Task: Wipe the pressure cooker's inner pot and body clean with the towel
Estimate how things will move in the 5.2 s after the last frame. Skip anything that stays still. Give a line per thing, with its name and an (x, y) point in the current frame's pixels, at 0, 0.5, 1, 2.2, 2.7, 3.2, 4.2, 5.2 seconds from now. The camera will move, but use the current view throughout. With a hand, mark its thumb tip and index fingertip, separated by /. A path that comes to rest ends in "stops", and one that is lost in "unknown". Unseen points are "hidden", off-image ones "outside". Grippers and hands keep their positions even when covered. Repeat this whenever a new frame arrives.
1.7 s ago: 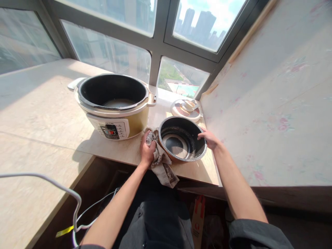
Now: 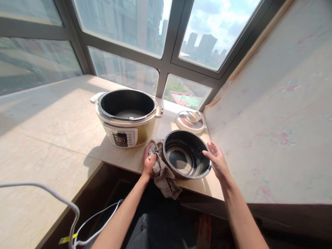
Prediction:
patterned beige towel: (162, 172) (163, 172) (162, 172) (179, 175) (180, 170) (181, 170) (174, 174) (187, 167)
gold inner pot with dark interior: (187, 155) (185, 154) (189, 160) (217, 155) (217, 157) (217, 159) (201, 153) (208, 153)
left hand: (154, 154)/(153, 144) (154, 154)/(152, 145) (156, 154)/(154, 145) (174, 165)/(169, 156) (180, 176)/(176, 157) (177, 167)/(176, 154) (169, 168)/(166, 157) (183, 159)/(178, 150)
right hand: (202, 150)/(209, 141) (202, 163)/(207, 146) (206, 156)/(200, 142) (216, 169)/(204, 168) unknown

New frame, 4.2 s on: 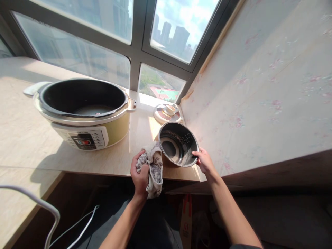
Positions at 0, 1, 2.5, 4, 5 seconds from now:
patterned beige towel: (153, 169) (166, 160) outside (49, 114) (83, 139)
gold inner pot with dark interior: (178, 145) (183, 144) (168, 138) stops
left hand: (147, 164)/(143, 154) (161, 153)/(156, 145) outside (42, 126)/(93, 113) (108, 119)/(114, 119)
right hand: (192, 153)/(193, 149) (197, 150)/(197, 149) (136, 133)/(134, 128) (121, 101)/(115, 96) (122, 102)/(118, 98)

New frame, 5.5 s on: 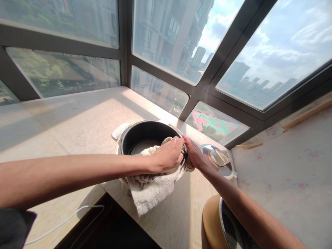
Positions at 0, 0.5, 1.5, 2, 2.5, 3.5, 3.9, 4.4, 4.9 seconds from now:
patterned beige towel: (152, 183) (148, 140) (149, 171) (163, 163) (169, 143) (150, 136) (149, 145) (153, 146) (163, 151)
left hand: (179, 152)/(182, 147) (170, 135)/(177, 136) (169, 165)/(163, 166) (177, 155)/(174, 156) (172, 129)/(170, 130) (151, 130)/(153, 121) (151, 138)/(151, 132) (155, 139)/(158, 135) (170, 143)/(171, 143)
right hand: (186, 137)/(178, 137) (183, 139)/(178, 135) (180, 142)/(180, 136) (183, 139)/(181, 137) (186, 137)/(180, 136) (185, 137)/(178, 138) (186, 138)/(179, 142) (185, 140)/(179, 141) (183, 140)/(180, 140)

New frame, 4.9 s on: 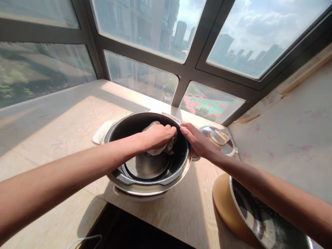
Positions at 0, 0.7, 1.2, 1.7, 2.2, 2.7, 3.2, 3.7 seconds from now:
patterned beige towel: (162, 144) (165, 160) (146, 168) (140, 167) (140, 161) (174, 151) (151, 165) (129, 128)
left hand: (167, 134)/(169, 134) (168, 153)/(175, 155) (156, 161)/(160, 167) (152, 165)/(150, 161) (157, 163)/(152, 162) (188, 140)/(184, 138) (142, 164)/(158, 163) (107, 111)/(120, 107)
right hand: (182, 128)/(178, 128) (182, 129)/(179, 127) (181, 130)/(179, 127) (180, 130)/(180, 127) (181, 130)/(180, 130) (185, 134)/(186, 140) (189, 128)/(189, 135) (187, 133)/(187, 135)

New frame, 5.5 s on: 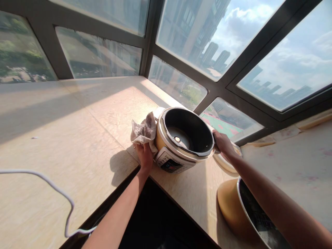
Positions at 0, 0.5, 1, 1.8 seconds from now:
patterned beige towel: (144, 131) (143, 140) (142, 149) (159, 165)

